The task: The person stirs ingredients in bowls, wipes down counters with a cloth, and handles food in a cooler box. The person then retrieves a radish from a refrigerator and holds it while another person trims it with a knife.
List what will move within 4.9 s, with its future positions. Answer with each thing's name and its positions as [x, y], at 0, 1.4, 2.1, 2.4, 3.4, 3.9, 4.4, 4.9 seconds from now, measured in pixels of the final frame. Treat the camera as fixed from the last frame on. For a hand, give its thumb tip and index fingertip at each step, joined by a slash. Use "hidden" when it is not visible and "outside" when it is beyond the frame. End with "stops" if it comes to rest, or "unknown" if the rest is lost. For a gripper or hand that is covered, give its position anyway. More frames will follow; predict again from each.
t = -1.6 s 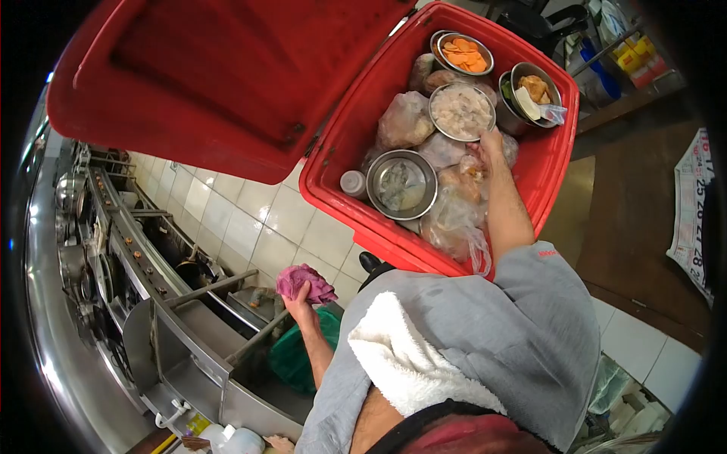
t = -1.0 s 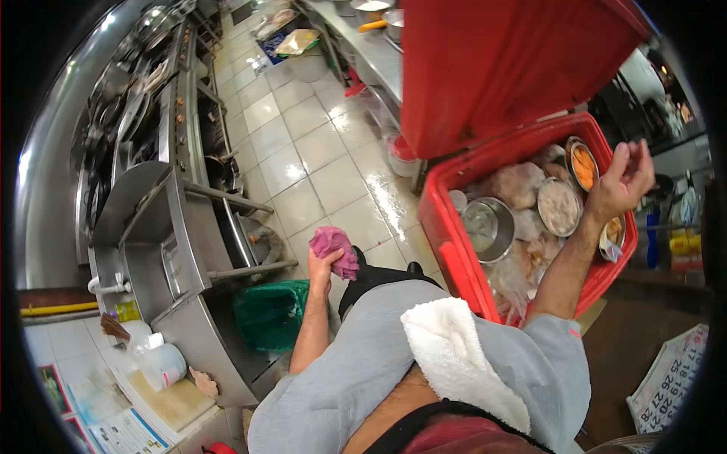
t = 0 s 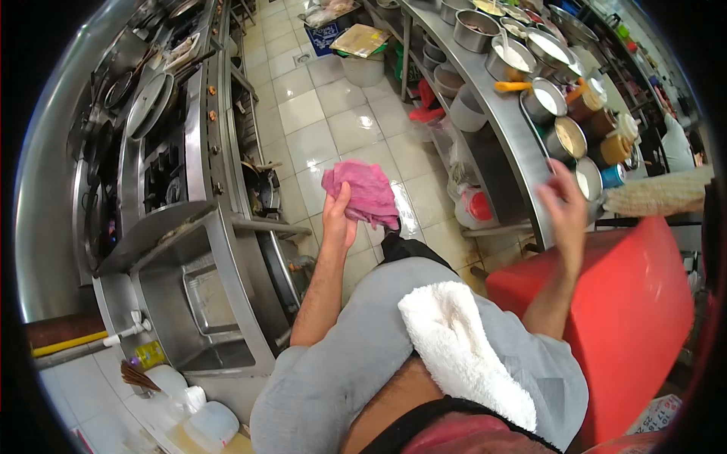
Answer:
pink cloth: [362, 193] outside hidden hidden hidden hidden hidden hidden
left hand: [345, 186]/[348, 173] [348, 3]/[350, 1] [396, 15]/[401, 18] [368, 20]/[367, 24] outside outside outside outside
right hand: [539, 188]/[549, 165] outside outside outside outside outside outside outside

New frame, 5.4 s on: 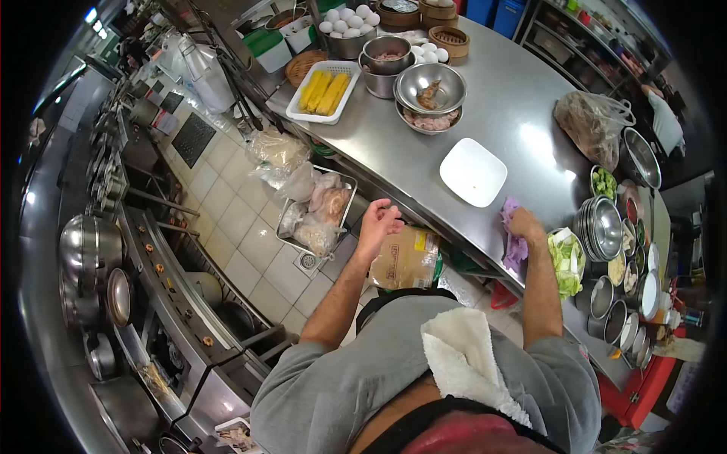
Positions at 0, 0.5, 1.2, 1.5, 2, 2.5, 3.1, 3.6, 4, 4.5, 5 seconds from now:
purple cloth: [513, 233] [457, 221] [357, 136] [340, 93] [375, 163] [427, 190] [418, 176] [419, 176] [418, 178] [434, 189] [473, 204]
white basket of corn cobs: [324, 92] [324, 92] [300, 138] [266, 171] [311, 111] [327, 87] stops
clear plastic bag of white food pieces: [407, 37] [407, 37] [407, 37] [407, 37] [407, 37] [407, 37] [407, 37] [398, 43] [400, 20] outside [422, 179]
left hand: [395, 208]/[391, 202] [338, 149]/[336, 150] [275, 161]/[272, 151] [243, 197]/[240, 186] [288, 128]/[286, 120] [333, 69]/[320, 61] [409, 37]/[412, 35] [409, 45]/[422, 45] outside outside [442, 146]/[449, 128]
right hand: [509, 223]/[512, 221] [462, 241]/[457, 229] [354, 129]/[354, 120] [330, 89]/[333, 83] [375, 181]/[371, 167] [421, 204]/[424, 189] [406, 188]/[412, 170] [413, 189]/[415, 169] [405, 193]/[415, 171] [422, 199]/[429, 187] [451, 287]/[477, 268]

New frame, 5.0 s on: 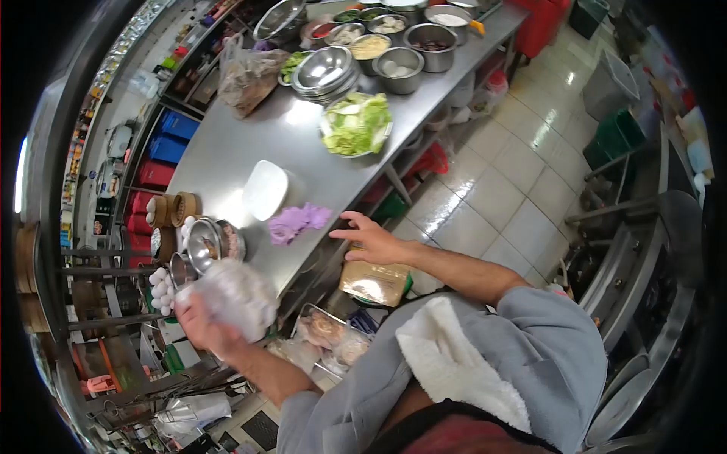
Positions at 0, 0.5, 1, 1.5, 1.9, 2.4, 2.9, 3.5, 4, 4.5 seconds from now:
clear plastic bag of white food pieces: [233, 297] [527, 183] [570, 126] [612, 108] [605, 56] [609, 40] [589, 2] outside outside outside
left hand: [193, 296]/[186, 287] [543, 185]/[542, 176] [572, 87]/[572, 78] [582, 54]/[579, 48] [588, 24]/[581, 18] outside outside outside outside outside
right hand: [351, 260]/[332, 235] [522, 199]/[524, 186] [579, 115]/[577, 118] [615, 97]/[616, 105] [612, 50]/[610, 57] [612, 32]/[612, 38] outside/[591, 0] outside outside outside

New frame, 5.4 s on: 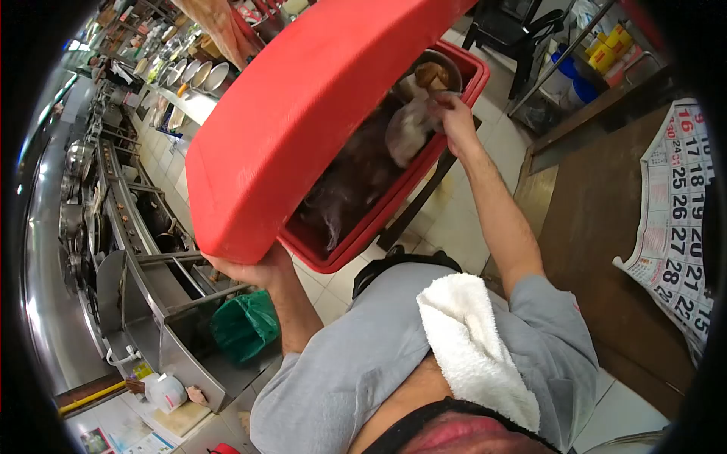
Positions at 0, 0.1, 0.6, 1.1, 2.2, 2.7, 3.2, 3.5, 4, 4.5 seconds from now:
red cooler lid: [301, 113] [319, 108] [340, 106] [340, 106] [340, 106] [340, 106] [340, 106] hidden hidden hidden
clear plastic bag of white food pieces: [411, 127] [402, 144] hidden hidden hidden hidden hidden hidden hidden hidden
left hand: [203, 256]/[206, 217] [221, 261]/[224, 225] [468, 131]/[457, 116] [531, 44]/[524, 36] outside outside [354, 7]/[353, 12] outside outside outside
right hand: [434, 98]/[435, 93] [467, 99]/[472, 90] [566, 150]/[564, 148] [547, 146]/[545, 144] [456, 7]/[449, 5] [450, 1]/[451, 3] outside outside outside outside

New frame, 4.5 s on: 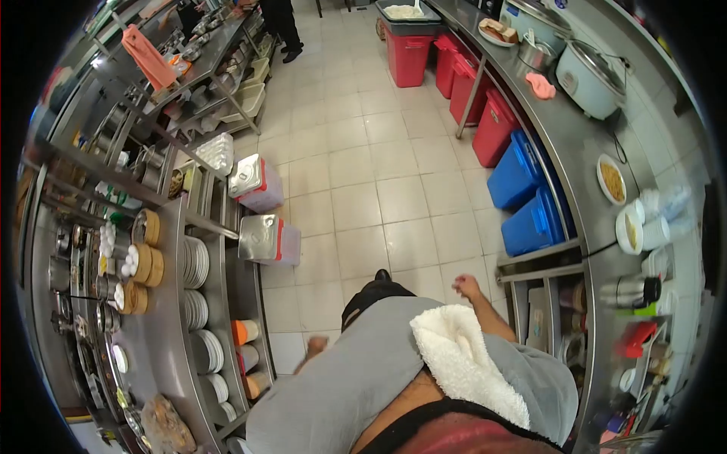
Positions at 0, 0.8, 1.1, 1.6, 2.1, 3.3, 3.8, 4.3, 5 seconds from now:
left hand: [329, 340]/[324, 339] [345, 172]/[340, 179] [336, 130]/[334, 134] [326, 31]/[325, 34] [326, 50]/[324, 54] [311, 12]/[311, 14] outside [282, 6]/[282, 8] outside
right hand: [452, 286]/[454, 282] [443, 93]/[443, 96] [412, 69]/[410, 68] [385, 16]/[382, 13] outside outside outside outside outside

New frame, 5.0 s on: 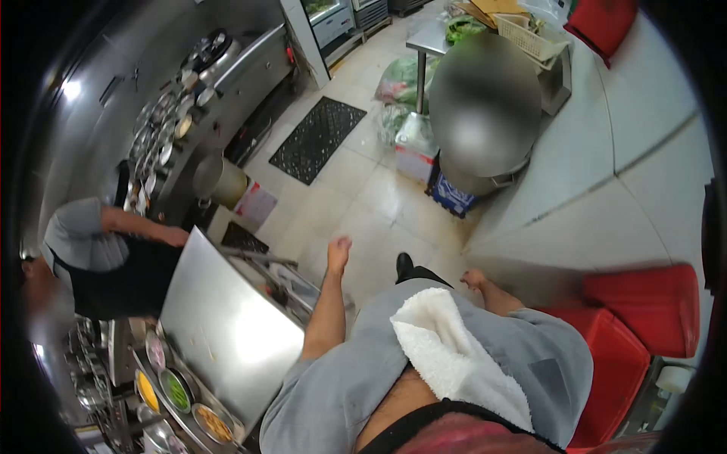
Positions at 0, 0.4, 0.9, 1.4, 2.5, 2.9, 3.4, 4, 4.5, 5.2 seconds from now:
left hand: [350, 240]/[349, 237] [318, 273]/[315, 277] [284, 95]/[285, 98] [298, 100]/[296, 104] [330, 33]/[330, 35] outside outside outside stops
right hand: [460, 281]/[463, 282] [398, 144]/[400, 143] [393, 111]/[397, 116] [372, 45]/[376, 48] outside outside outside outside [372, 1]/[375, 3] [380, 2]/[383, 4]

